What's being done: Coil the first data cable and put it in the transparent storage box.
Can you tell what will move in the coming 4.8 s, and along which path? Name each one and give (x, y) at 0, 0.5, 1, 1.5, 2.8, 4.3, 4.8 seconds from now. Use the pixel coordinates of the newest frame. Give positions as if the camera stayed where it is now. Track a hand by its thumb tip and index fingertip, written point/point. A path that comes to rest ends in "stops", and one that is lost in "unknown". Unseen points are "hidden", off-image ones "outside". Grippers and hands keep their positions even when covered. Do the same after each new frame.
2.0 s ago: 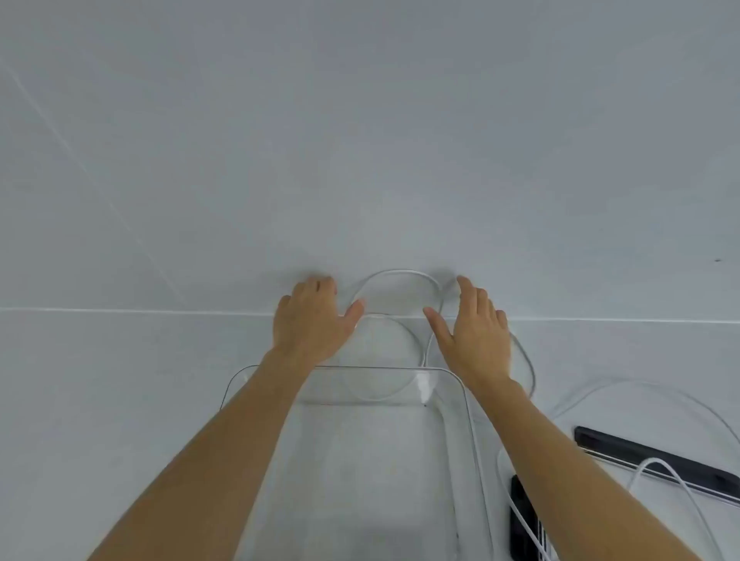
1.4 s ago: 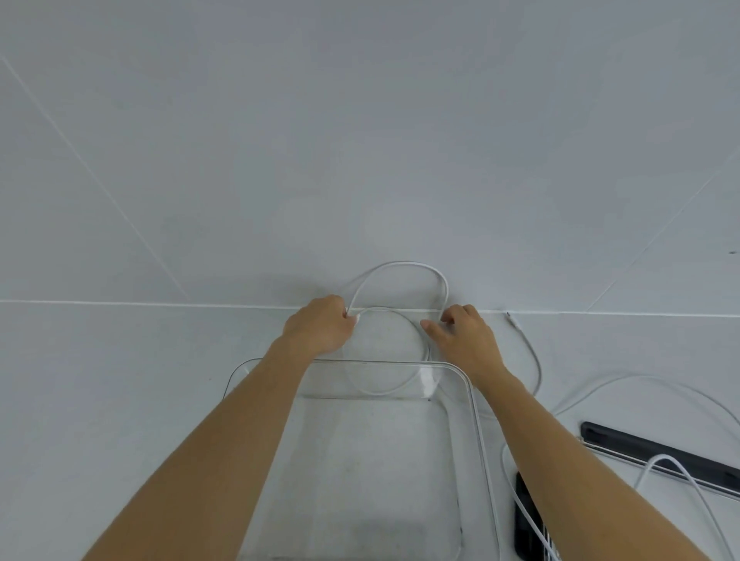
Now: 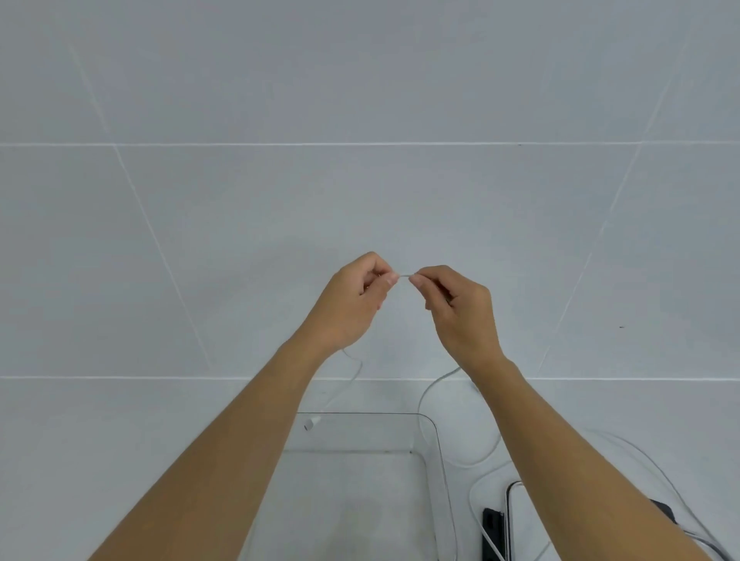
white data cable: (406, 278) (440, 214) (520, 175) (520, 256) (318, 442) (351, 488) outside
left hand: (392, 271)/(391, 287) (373, 241)/(343, 285) (333, 265)/(307, 314) (363, 298)/(321, 346) (133, 417)/(100, 531) (241, 437)/(244, 465) (277, 468)/(303, 517)
right hand: (413, 277)/(410, 283) (463, 206)/(463, 227) (572, 166)/(564, 201) (569, 259)/(578, 251) (369, 395)/(388, 390) (428, 470)/(408, 470) (312, 546)/(303, 538)

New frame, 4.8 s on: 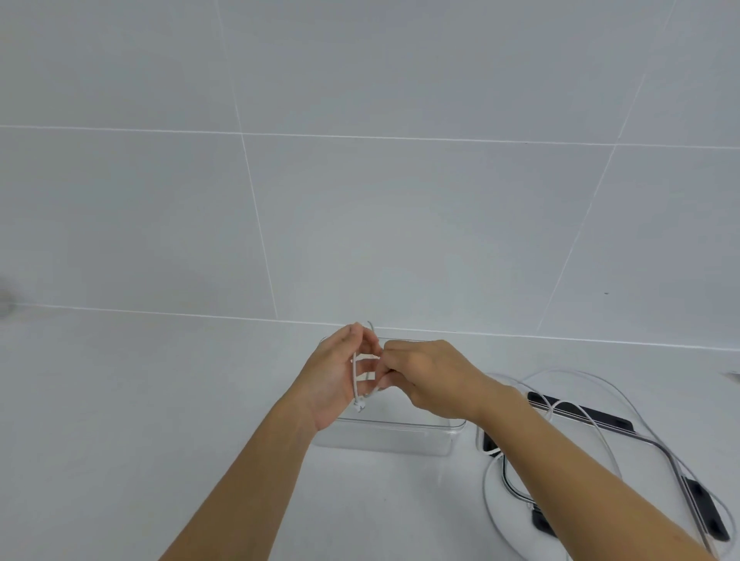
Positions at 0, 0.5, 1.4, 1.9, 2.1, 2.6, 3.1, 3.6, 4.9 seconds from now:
white data cable: (368, 370) (383, 364) (393, 329) (372, 294) (350, 283) (323, 296) (333, 334) (351, 356) (351, 310)
left hand: (364, 323)/(381, 347) (377, 324)/(386, 363) (375, 319)/(374, 352) (325, 281)/(308, 306) (299, 266)/(288, 291) (267, 267)/(268, 290) (304, 287)/(306, 311) (358, 305)/(373, 338) (307, 273)/(302, 305)
right hand: (385, 366)/(376, 368) (381, 349)/(399, 344) (418, 306)/(420, 313) (457, 293)/(462, 297) (458, 294)/(465, 299) (433, 338)/(431, 341) (378, 361)/(373, 368) (362, 344)/(361, 353) (469, 280)/(475, 292)

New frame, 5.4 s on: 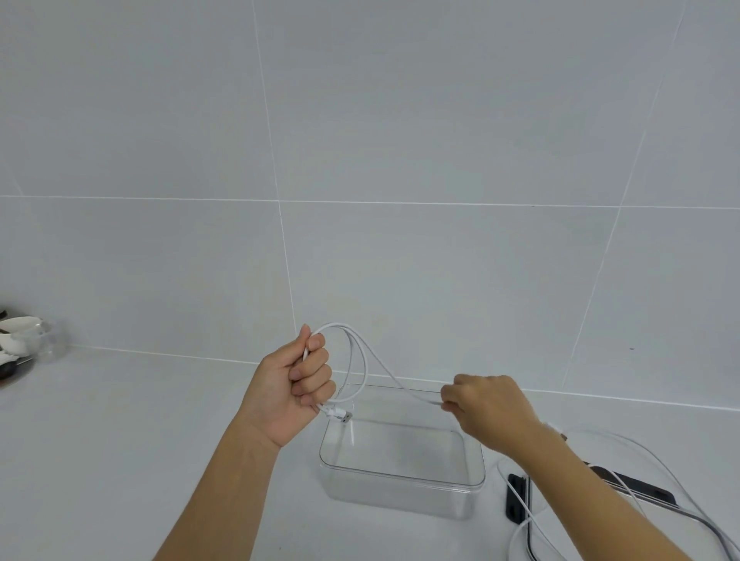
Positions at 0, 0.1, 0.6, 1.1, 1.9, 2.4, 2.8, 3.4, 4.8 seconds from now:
white data cable: (350, 364) (349, 369) (347, 397) (362, 420) (370, 428) (376, 399) (369, 410) (380, 411) (438, 425)
left hand: (311, 328)/(314, 350) (309, 331)/(310, 350) (331, 349)/(335, 376) (379, 371)/(395, 413) (354, 376)/(346, 410) (343, 359)/(373, 377) (350, 365)/(354, 394) (362, 366)/(364, 391) (421, 372)/(423, 398)
right hand: (441, 391)/(446, 395) (433, 408)/(435, 415) (378, 449)/(380, 458) (363, 424)/(371, 443) (375, 400)/(359, 391) (398, 359)/(397, 387) (400, 387)/(393, 399) (393, 416)/(396, 416) (446, 419)/(453, 426)

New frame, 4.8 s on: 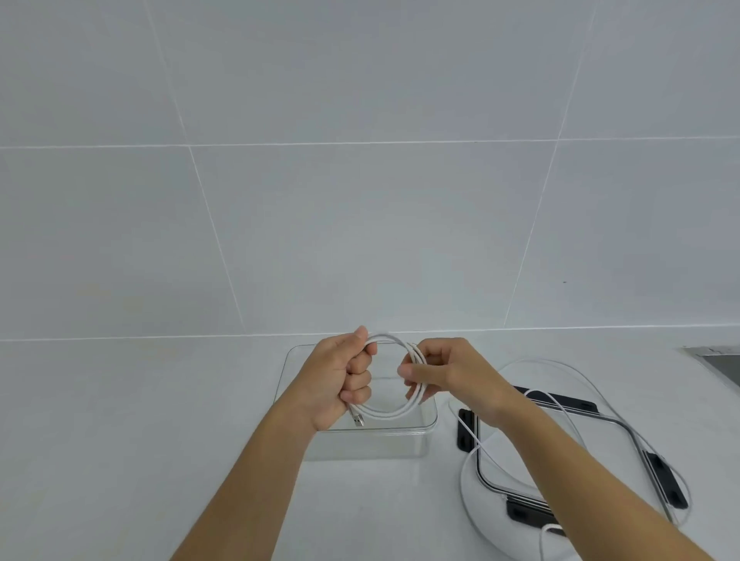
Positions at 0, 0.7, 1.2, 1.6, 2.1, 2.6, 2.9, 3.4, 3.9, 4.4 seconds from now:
white data cable: (387, 377) (396, 399) (407, 390) (419, 391) (421, 398) (420, 403) (427, 401) (424, 399) (427, 405) (420, 410)
left hand: (366, 326)/(371, 352) (387, 342)/(384, 370) (393, 335)/(401, 364) (388, 346)/(409, 363) (382, 386)/(372, 396) (391, 385)/(392, 400) (395, 388)/(406, 393) (408, 389)/(386, 374) (388, 387)/(403, 388) (399, 414)/(393, 413)
right hand: (395, 369)/(403, 376) (391, 340)/(380, 360) (406, 345)/(400, 352) (420, 350)/(410, 353) (419, 358)/(412, 364) (418, 362)/(409, 368) (425, 360)/(418, 365) (423, 360)/(417, 366) (428, 365)/(420, 369) (417, 372)/(412, 378)

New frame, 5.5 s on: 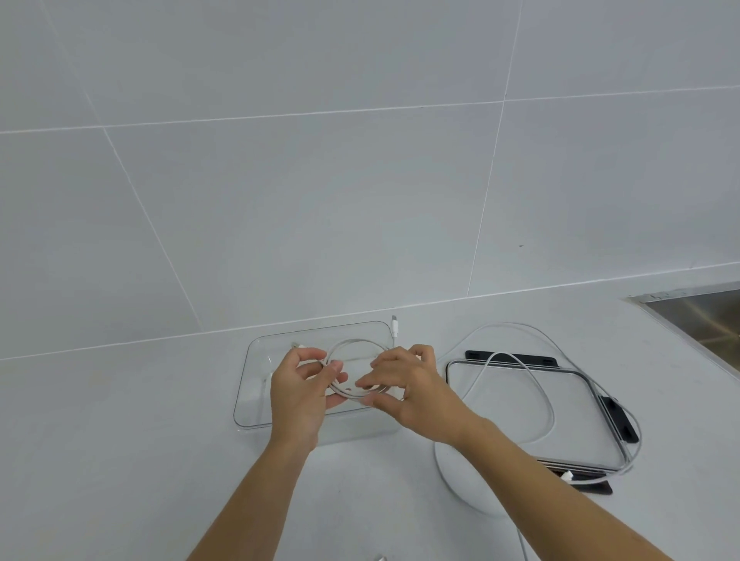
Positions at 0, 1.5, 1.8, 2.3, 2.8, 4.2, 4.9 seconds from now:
white data cable: (357, 368) (335, 363) (318, 366) (311, 376) (309, 381) (299, 382) (296, 386)
left hand: (337, 360)/(326, 354) (299, 353)/(307, 359) (289, 357)/(295, 361) (284, 375)/(293, 378) (274, 380)/(278, 380) (281, 384)/(278, 383) (297, 324)/(284, 329)
right hand: (359, 395)/(353, 381) (365, 349)/(363, 356) (345, 355)/(345, 364) (332, 372)/(333, 374) (328, 378)/(328, 378) (334, 377)/(331, 376) (331, 342)/(339, 327)

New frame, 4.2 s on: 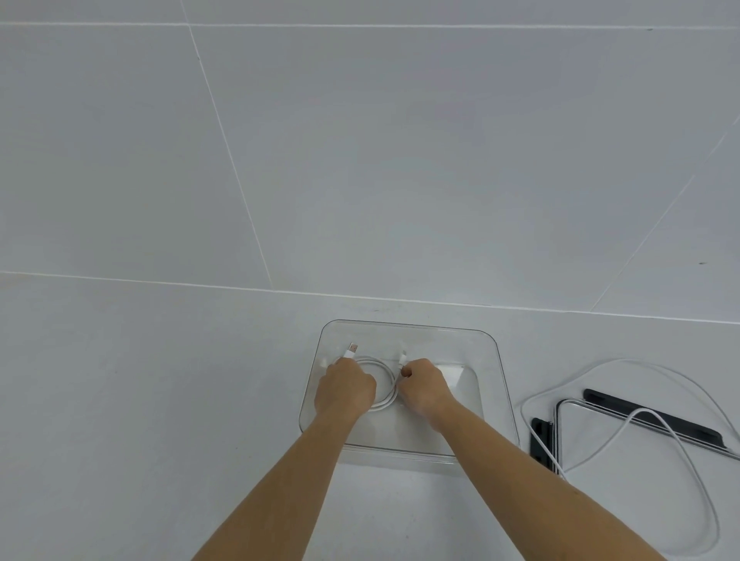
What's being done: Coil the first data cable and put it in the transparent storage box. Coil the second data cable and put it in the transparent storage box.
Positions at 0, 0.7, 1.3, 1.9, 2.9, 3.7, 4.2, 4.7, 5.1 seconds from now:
left hand: (350, 378)/(345, 372) (386, 323)/(366, 321) (506, 467)/(482, 396) outside outside outside outside (453, 420)/(465, 469) (487, 366)/(516, 389)
right hand: (410, 382)/(411, 385) (421, 350)/(431, 330) (510, 480)/(543, 390) outside outside outside (634, 512)/outside (625, 477)/(595, 447) (571, 490)/(581, 491)

